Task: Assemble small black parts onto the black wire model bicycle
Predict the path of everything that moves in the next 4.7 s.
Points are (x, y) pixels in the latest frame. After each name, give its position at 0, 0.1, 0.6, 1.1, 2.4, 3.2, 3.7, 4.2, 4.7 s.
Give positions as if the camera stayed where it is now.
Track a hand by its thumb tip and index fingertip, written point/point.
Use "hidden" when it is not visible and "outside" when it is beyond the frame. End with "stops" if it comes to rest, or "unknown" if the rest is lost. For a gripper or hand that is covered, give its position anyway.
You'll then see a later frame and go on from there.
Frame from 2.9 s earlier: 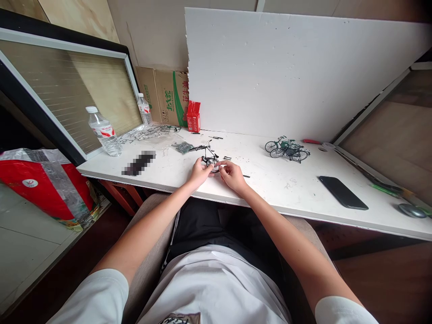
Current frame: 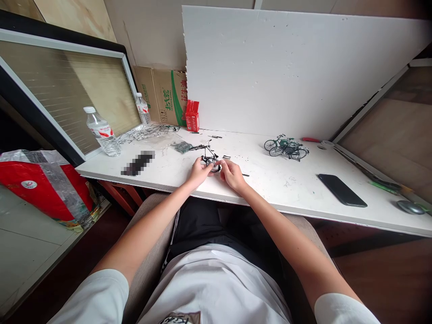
right hand: (221, 160)/(215, 166) (221, 160)/(215, 165) (221, 160)/(215, 164) (221, 160)/(215, 165) (217, 169)/(218, 170) stops

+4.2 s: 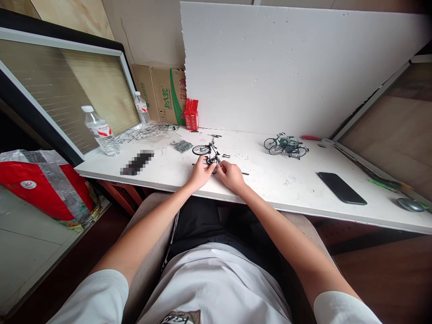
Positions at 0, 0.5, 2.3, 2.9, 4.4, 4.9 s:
black wire model bicycle: (210, 155) (210, 155) (198, 154) (203, 156) stops
small black U-shaped part: (226, 156) (226, 156) hidden (225, 155) (228, 162) (224, 166)
left hand: (218, 163)/(210, 161) (218, 164)/(210, 161) (203, 157)/(200, 154) (205, 160)/(204, 159) (209, 156)/(205, 156) (209, 158)/(205, 157)
right hand: (217, 166)/(219, 172) (216, 166)/(215, 169) (222, 156)/(215, 157) (224, 156)/(223, 155) (228, 163)/(226, 163) (225, 167)/(221, 167)

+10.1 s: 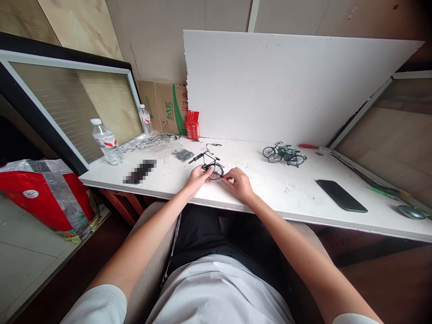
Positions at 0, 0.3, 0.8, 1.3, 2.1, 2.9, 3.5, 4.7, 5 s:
left hand: (214, 167)/(212, 167) (214, 167)/(213, 167) (214, 168)/(211, 167) (215, 170)/(210, 168) (215, 169)/(212, 168) (217, 171)/(212, 168) (219, 176)/(211, 168) (214, 171)/(206, 165) (214, 171)/(206, 165)
right hand: (221, 177)/(223, 181) (220, 178)/(224, 181) (218, 179)/(224, 180) (221, 177)/(221, 179) (222, 178)/(221, 180) (223, 178)/(224, 180) (222, 179)/(223, 182) (218, 164)/(218, 165) (214, 163)/(216, 160)

